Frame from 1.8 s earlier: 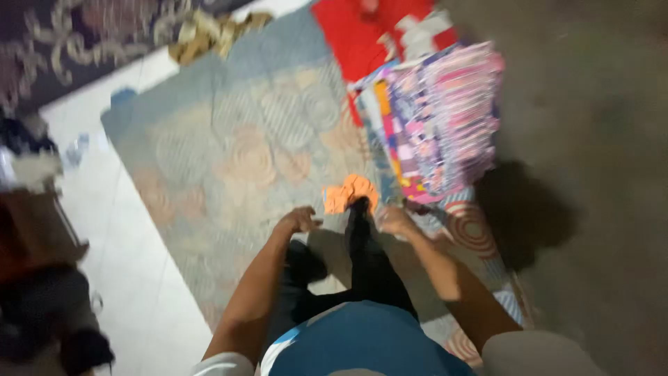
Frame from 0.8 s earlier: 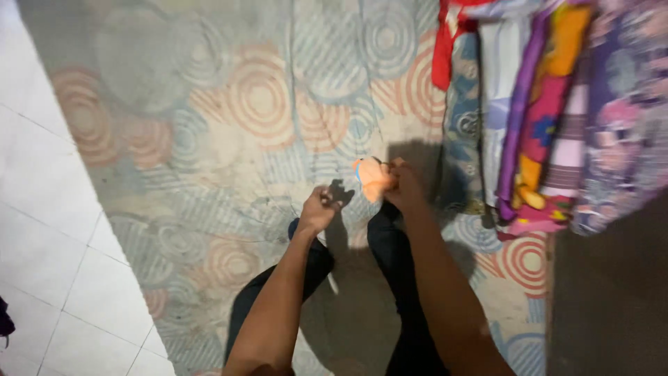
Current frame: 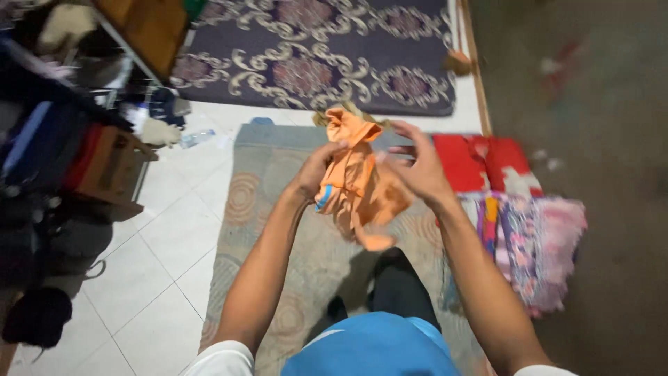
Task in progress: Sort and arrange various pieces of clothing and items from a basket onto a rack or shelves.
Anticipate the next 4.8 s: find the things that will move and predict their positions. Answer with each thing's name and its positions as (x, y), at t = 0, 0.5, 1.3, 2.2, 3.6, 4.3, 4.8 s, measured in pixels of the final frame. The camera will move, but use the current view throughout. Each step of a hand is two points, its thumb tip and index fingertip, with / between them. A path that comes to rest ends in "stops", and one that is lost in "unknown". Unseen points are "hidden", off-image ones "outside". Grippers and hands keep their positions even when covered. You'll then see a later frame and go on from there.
small orange T-shirt: (357, 180) (244, 170) (128, 149) outside outside outside outside
left hand: (337, 140)/(353, 144) (231, 132)/(255, 137) (89, 198)/(70, 185) outside outside outside outside
right hand: (382, 159)/(394, 124) (272, 126)/(258, 102) (64, 72)/(44, 72) outside outside outside outside

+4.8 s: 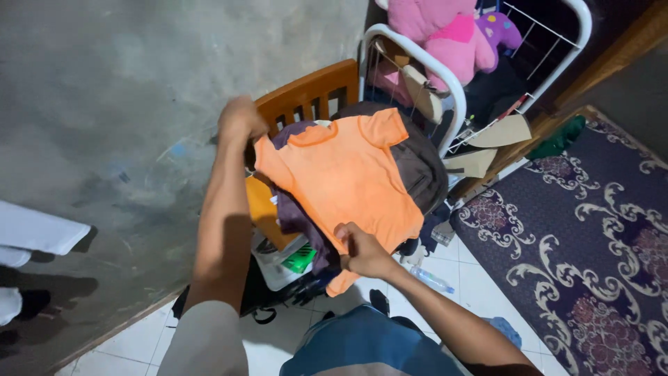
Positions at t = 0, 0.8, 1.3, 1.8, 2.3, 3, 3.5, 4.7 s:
small orange T-shirt: (344, 186) (369, 184) (352, 180) (351, 185) (353, 196) (356, 203) (349, 172) (332, 156)
left hand: (252, 132)/(250, 123) (381, 118)/(393, 116) (309, 176)/(300, 159) (372, 234)/(373, 239) (375, 258)/(369, 247) (374, 268)/(383, 279) (332, 187)/(332, 194) (314, 148)/(296, 136)
right hand: (344, 260)/(340, 238) (411, 224)/(421, 231) (385, 244)/(404, 240) (395, 227)/(409, 223) (397, 239)/(406, 236) (396, 249)/(403, 251) (388, 152)/(381, 159) (346, 167)/(348, 146)

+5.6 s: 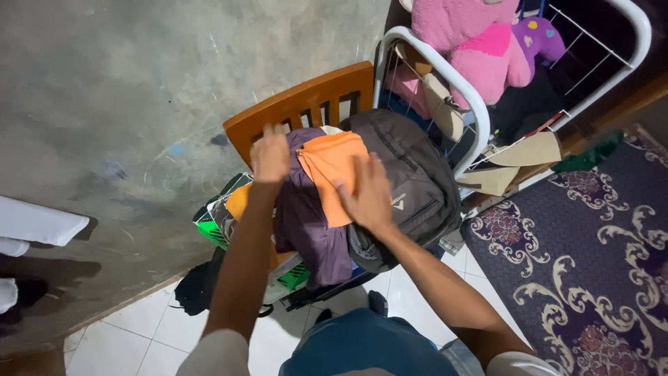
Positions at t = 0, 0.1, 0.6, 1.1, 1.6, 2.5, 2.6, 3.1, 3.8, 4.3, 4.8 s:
small orange T-shirt: (334, 172) (341, 179) (376, 180) (443, 181) (555, 174) (627, 129) (626, 124) (574, 119) (557, 81) (533, 82) (539, 74)
purple plush toy with hearts: (536, 41) (536, 41) (536, 41) (536, 41) (536, 41) (518, 49) (521, 48) (519, 36) (534, 25) (517, 32) (523, 39)
left hand: (288, 148)/(283, 143) (312, 170)/(299, 176) (341, 169)/(348, 174) (412, 179)/(407, 169) (508, 177)/(495, 174) (521, 55)/(507, 64) (522, 52)/(506, 61) (511, 36)/(515, 34) (519, 26)/(529, 23) (495, 36)/(509, 40) (509, 60)/(531, 71)
right hand: (339, 185)/(359, 156) (358, 174)/(387, 155) (386, 164)/(376, 164) (480, 164)/(440, 153) (586, 178)/(562, 156) (657, 132)/(624, 114) (651, 126)/(620, 108) (597, 116)/(576, 108) (564, 75)/(544, 67) (534, 67)/(516, 69) (513, 93)/(524, 76)

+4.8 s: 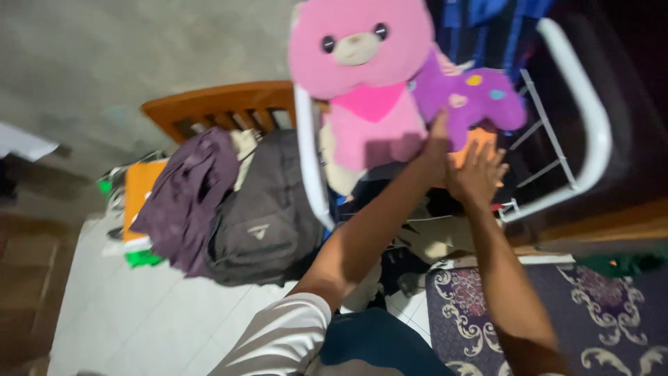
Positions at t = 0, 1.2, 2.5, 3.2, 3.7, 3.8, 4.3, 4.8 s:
small orange T-shirt: (476, 146) (141, 276) stops
purple garment: (188, 198) (181, 191) outside outside outside outside outside outside
purple plush toy with hearts: (464, 96) (349, 134) hidden hidden hidden hidden hidden hidden
left hand: (443, 117)/(479, 137) (190, 173)/(190, 170) outside outside outside outside outside outside
right hand: (448, 157)/(478, 139) (193, 202)/(191, 168) outside outside outside outside outside outside

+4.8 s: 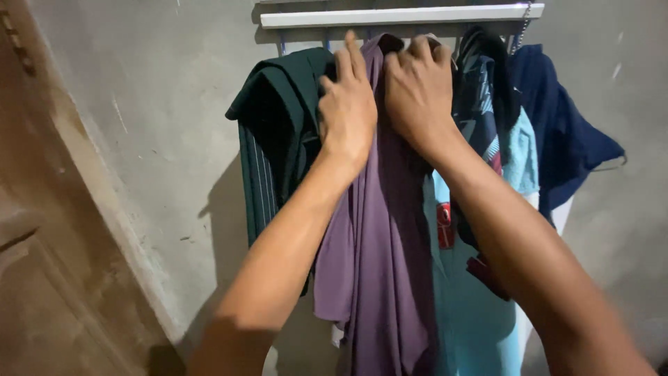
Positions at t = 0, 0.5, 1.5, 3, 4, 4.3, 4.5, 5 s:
purple garment: (384, 219) (370, 242) (404, 300) hidden hidden hidden hidden hidden
left hand: (355, 82)/(348, 43) (364, 121)/(352, 85) outside outside outside outside outside outside
right hand: (388, 76)/(395, 66) (370, 117)/(382, 78) outside outside outside outside outside unknown

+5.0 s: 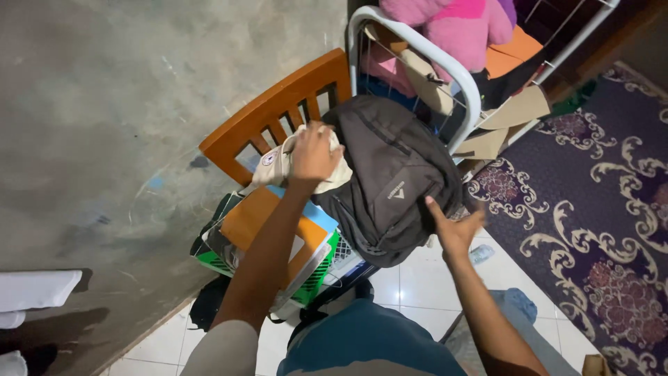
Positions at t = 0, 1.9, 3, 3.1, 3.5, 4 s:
dark grey backpack: (391, 178) (323, 67) (327, 78) stops
cream cloth item: (313, 162) (319, 170) (291, 170) (291, 171) (293, 174) (287, 169)
left hand: (342, 150)/(330, 126) (315, 115)/(293, 119) (248, 160)/(241, 162) (248, 161)/(240, 160) (292, 185)/(286, 153) (371, 179)/(365, 158)

